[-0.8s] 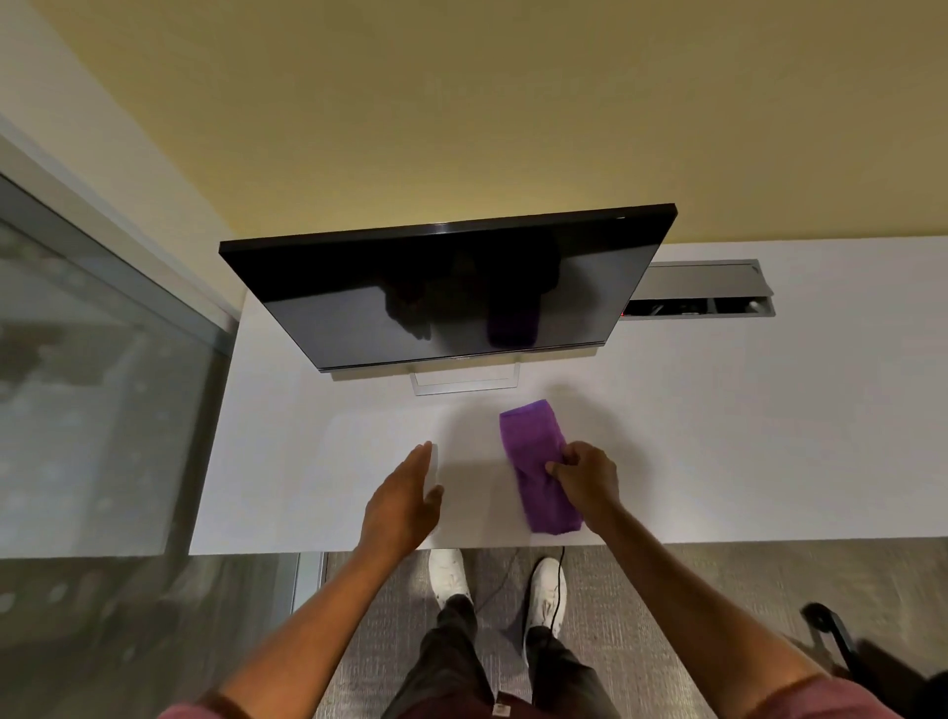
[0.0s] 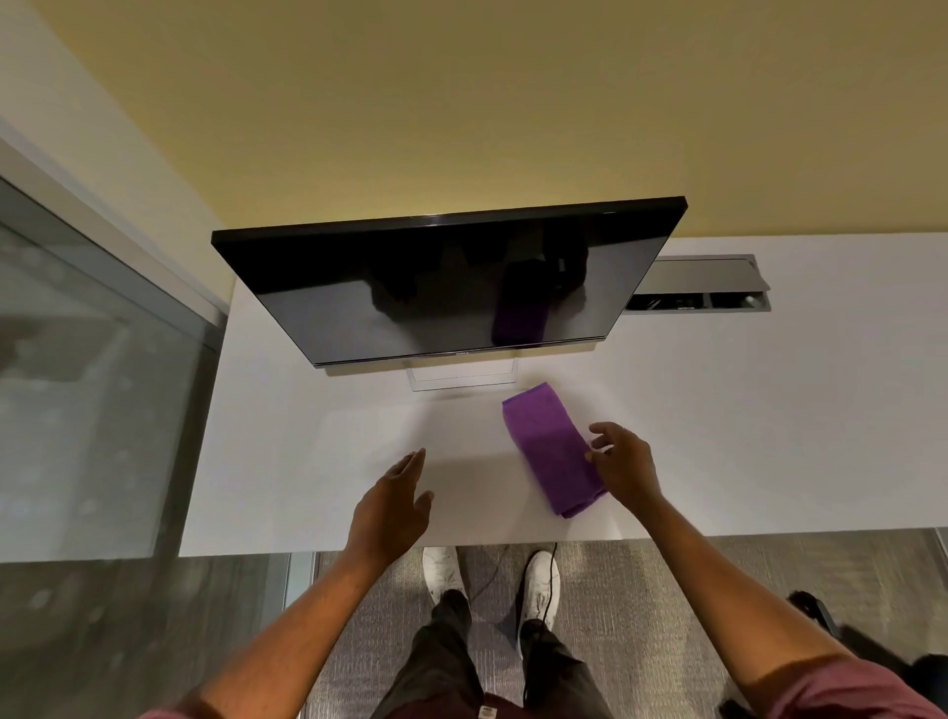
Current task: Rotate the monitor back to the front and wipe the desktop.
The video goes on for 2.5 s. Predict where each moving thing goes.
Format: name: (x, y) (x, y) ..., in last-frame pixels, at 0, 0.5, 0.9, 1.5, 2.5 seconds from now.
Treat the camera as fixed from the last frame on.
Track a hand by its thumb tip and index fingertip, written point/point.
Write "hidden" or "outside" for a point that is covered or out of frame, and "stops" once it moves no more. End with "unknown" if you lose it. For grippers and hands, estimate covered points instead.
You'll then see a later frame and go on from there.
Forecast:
purple cleaning cloth: (552, 449) (548, 435) (548, 430) (663, 411) (768, 396)
left hand: (430, 492)/(419, 446) (443, 498)/(432, 453) (443, 494)/(441, 454) (522, 459)/(520, 414) (670, 436)/(662, 396)
right hand: (592, 452)/(592, 430) (524, 491)/(533, 434) (548, 466)/(535, 431) (651, 452)/(654, 416) (740, 432)/(755, 395)

